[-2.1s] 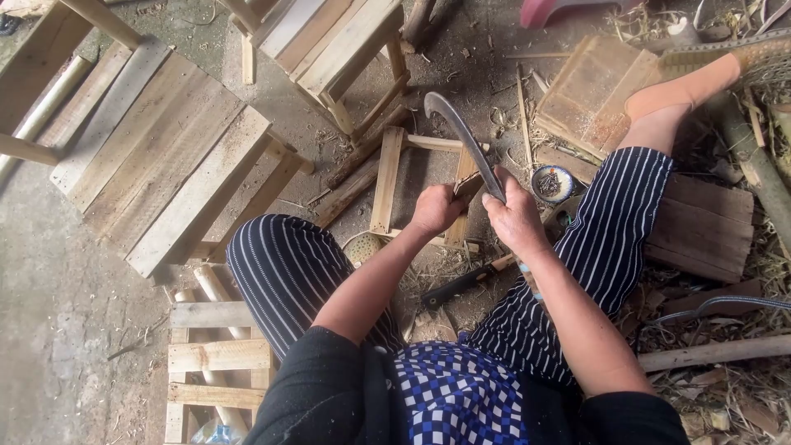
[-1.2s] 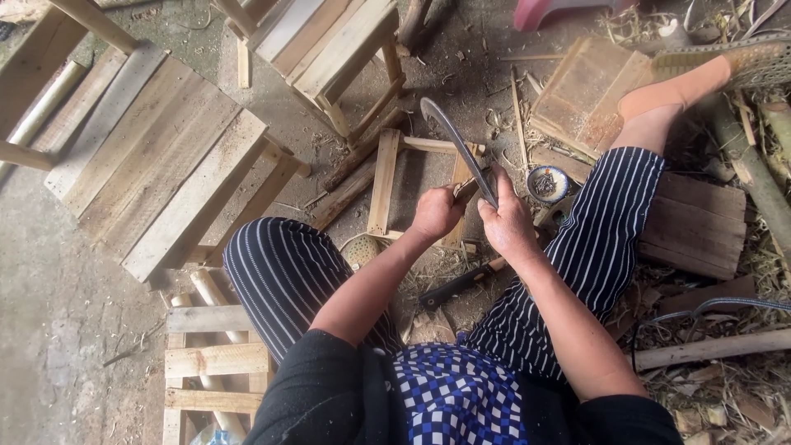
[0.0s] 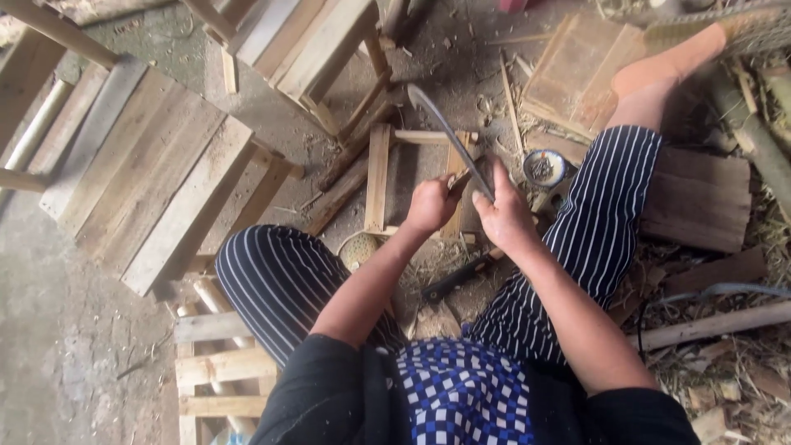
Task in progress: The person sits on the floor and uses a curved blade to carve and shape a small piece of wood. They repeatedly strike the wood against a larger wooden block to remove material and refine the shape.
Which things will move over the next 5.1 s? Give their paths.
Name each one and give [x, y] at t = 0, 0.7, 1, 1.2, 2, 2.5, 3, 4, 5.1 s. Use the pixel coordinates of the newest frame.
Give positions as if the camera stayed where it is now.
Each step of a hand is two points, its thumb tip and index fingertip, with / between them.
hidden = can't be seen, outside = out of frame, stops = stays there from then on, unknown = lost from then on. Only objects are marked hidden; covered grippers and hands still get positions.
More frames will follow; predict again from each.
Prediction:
curved billhook knife: [482, 184] [492, 185] [504, 186] [506, 184] [549, 176] [591, 161] [608, 163] [605, 168] [574, 213]
thin wooden slat: [461, 180] [467, 182] [470, 182] [469, 183] [486, 170] [516, 160] [532, 153] [532, 155] [509, 212]
small wooden stool frame: [419, 183] [419, 183] [419, 183] [419, 183] [429, 176] [435, 160] [437, 107] [472, 65] [480, 55]
left hand: [463, 187]/[456, 183] [464, 197]/[455, 195] [464, 204]/[459, 187] [462, 208]/[457, 188] [392, 208]/[365, 192] [401, 191]/[386, 183] [410, 143]/[397, 144] [463, 96]/[459, 109] [416, 162]/[418, 166]
right hand: [470, 194]/[482, 151] [481, 193]/[485, 151] [487, 188]/[491, 146] [490, 188]/[497, 147] [530, 176]/[536, 133] [574, 170]/[580, 146] [591, 171]/[597, 146] [588, 177]/[594, 145] [558, 213]/[574, 186]

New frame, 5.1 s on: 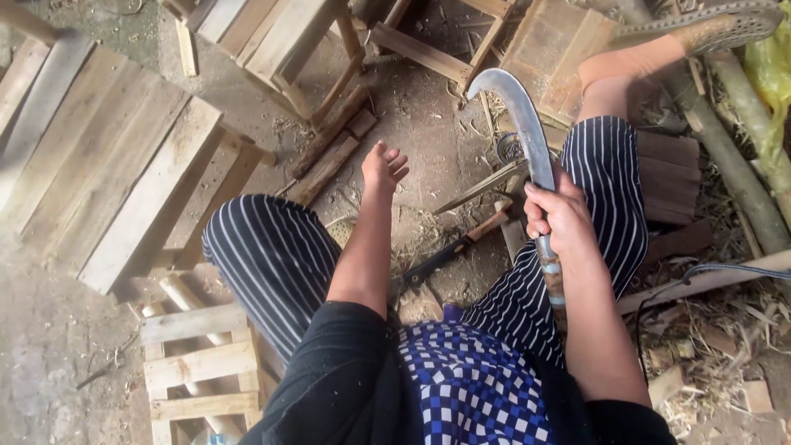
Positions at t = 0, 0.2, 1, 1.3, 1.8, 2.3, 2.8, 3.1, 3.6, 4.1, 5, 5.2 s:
curved billhook knife: [543, 185] [539, 203] [585, 195] [584, 191] [579, 188] [579, 189] [580, 188] [581, 185] [614, 185] [615, 185] [602, 188] [593, 195]
thin wooden slat: [480, 188] [478, 206] [511, 189] [516, 182] [512, 179] [511, 180] [513, 179] [510, 177] [530, 171] [540, 170] [532, 174] [517, 184]
block of stacked wooden boards: [559, 56] [559, 56] [559, 56] [559, 56] [559, 56] [571, 48] [573, 44] [577, 49] [597, 48] [595, 32] [596, 21] [586, 4]
left hand: [381, 142]/[383, 146] [382, 145]/[387, 148] [498, 92]/[483, 97] [509, 82]/[485, 89] [508, 67]/[499, 63] [518, 68]/[495, 68] [525, 58]/[530, 62] [529, 52]/[524, 48] [563, 66]/[553, 26] [577, 34]/[567, 50] [582, 19]/[584, 19] outside/[576, 4]
right hand: [527, 186]/[541, 158] [523, 203]/[532, 175] [574, 197]/[583, 174] [572, 198]/[570, 180] [566, 197]/[566, 179] [567, 197]/[567, 179] [566, 198]/[568, 177] [568, 195]/[570, 173] [599, 196]/[601, 170] [605, 195]/[603, 182] [590, 196]/[588, 181] [582, 203]/[581, 194]

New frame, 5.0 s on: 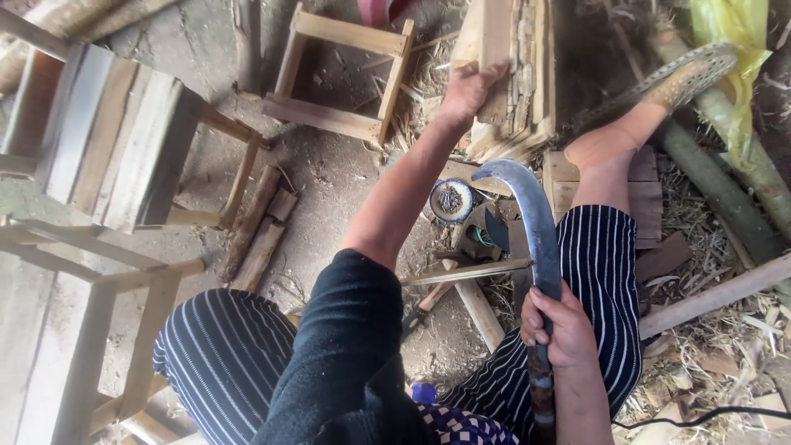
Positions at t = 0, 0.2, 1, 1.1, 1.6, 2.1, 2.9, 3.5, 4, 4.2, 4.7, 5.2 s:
curved billhook knife: [546, 283] [539, 288] [512, 260] [512, 257] [513, 257] [512, 250] [511, 238] [514, 235] [512, 231] [512, 230] [511, 226] [518, 232]
thin wooden slat: [468, 272] [456, 284] [443, 264] [445, 263] [443, 264] [445, 256] [444, 248] [445, 246] stops
block of stacked wooden boards: [509, 68] [488, 67] [309, 197] [312, 211] [321, 228] [289, 240] [279, 247] [290, 241] [291, 234] [295, 232] [296, 231] [288, 235]
left hand: [493, 66]/[496, 61] [474, 61]/[480, 62] [303, 211]/[308, 215] [303, 224]/[309, 227] [315, 245]/[319, 250] [252, 284]/[256, 274] [248, 291]/[255, 263] [316, 255]/[264, 251] [321, 248]/[257, 242] [325, 246]/[261, 239] [324, 245]/[260, 237] [280, 259]/[261, 243]
right hand: [536, 294]/[531, 275] [529, 299]/[526, 288] [501, 258]/[504, 250] [501, 255]/[505, 246] [501, 257]/[502, 249] [500, 248]/[503, 243] [502, 234]/[502, 236] [504, 230]/[505, 233] [503, 225]/[501, 222] [504, 224]/[501, 222] [503, 222]/[500, 223] [509, 223]/[504, 220]

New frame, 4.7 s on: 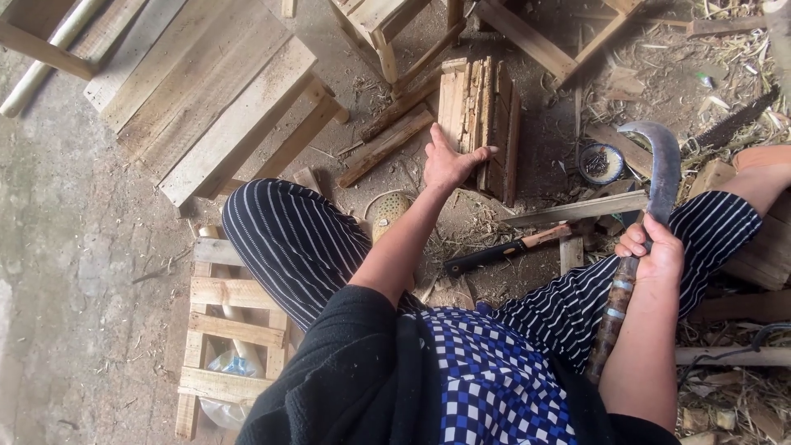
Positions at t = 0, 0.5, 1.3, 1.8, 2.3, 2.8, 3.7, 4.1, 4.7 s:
block of stacked wooden boards: [478, 127] [464, 130] [489, 121] [500, 125] [500, 132] [503, 132] [521, 133] stops
left hand: [495, 149]/[434, 125] [448, 146]/[423, 135] [515, 143]/[456, 123] [526, 151]/[461, 112] [473, 147]/[475, 154] [480, 146]/[484, 149] [513, 139]/[508, 147] [511, 139]/[504, 141] [510, 140]/[505, 140]
right hand: [649, 215]/[647, 214] [656, 218]/[653, 213] [653, 216]/[651, 212] [648, 215]/[646, 211] [654, 218]/[650, 214] [655, 218]/[651, 216] [658, 217]/[647, 237] [652, 222]/[640, 219] [654, 220]/[641, 224]

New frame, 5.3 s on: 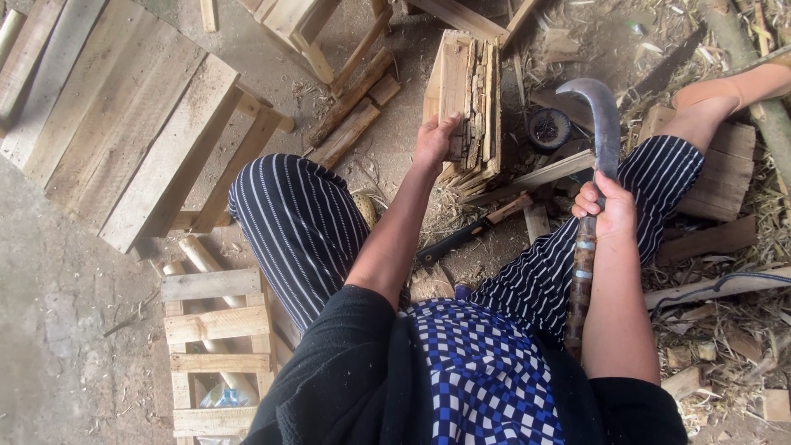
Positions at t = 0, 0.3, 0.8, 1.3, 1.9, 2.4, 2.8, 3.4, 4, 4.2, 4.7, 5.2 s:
curved billhook knife: [606, 179] [583, 186] stops
thin wooden slat: [534, 179] [514, 190] stops
block of stacked wooden boards: [465, 108] [467, 108] [458, 96] [459, 92] [458, 86] [458, 86] [459, 92] [462, 94] [469, 110] [473, 115] [464, 122] [463, 124]
left hand: [454, 114]/[454, 115] [454, 107]/[455, 111] [431, 90]/[434, 93] [435, 79]/[436, 86] [429, 61]/[440, 60] [432, 62]/[441, 61] [435, 74]/[436, 81] [437, 80]/[438, 86] [453, 98]/[454, 108] [458, 105]/[458, 116] [447, 111]/[449, 125] [451, 110]/[447, 120]
right hand: [604, 169]/[594, 177] [578, 174]/[577, 178] [568, 175]/[572, 176] [568, 175]/[571, 176] [569, 179]/[568, 174] [568, 180]/[567, 176] [571, 175]/[573, 178] stops

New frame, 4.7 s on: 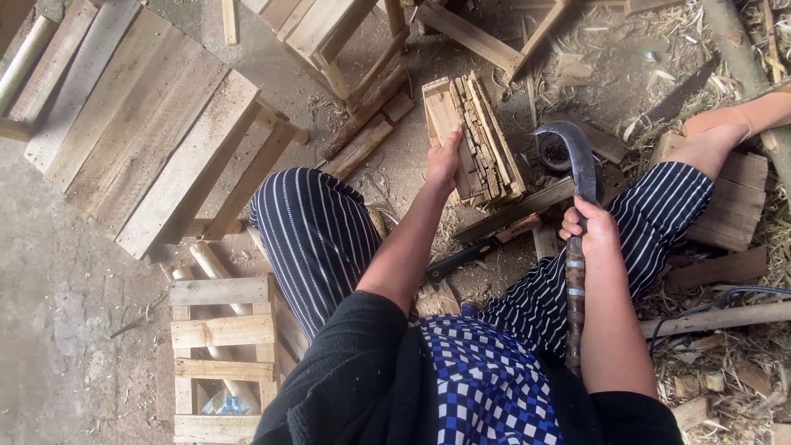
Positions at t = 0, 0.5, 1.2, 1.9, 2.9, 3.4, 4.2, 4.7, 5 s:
block of stacked wooden boards: [473, 138] [472, 141] [471, 138] [468, 135] [424, 163] [428, 156] [441, 139] [465, 133] [450, 146]
left hand: [457, 128]/[458, 141] [461, 127]/[457, 136] [489, 113]/[425, 98] [501, 133]/[446, 88] [406, 161]/[367, 159] [422, 149]/[390, 149] [408, 121]/[422, 138] [403, 116]/[413, 140] [383, 150]/[390, 160]
right hand: [579, 194]/[578, 198] [578, 195]/[580, 197] [576, 194]/[577, 194] [575, 195]/[579, 196] [568, 189]/[571, 194] [568, 191]/[570, 193] [567, 202]/[573, 202] [583, 209]/[589, 208] [586, 206]/[591, 205]

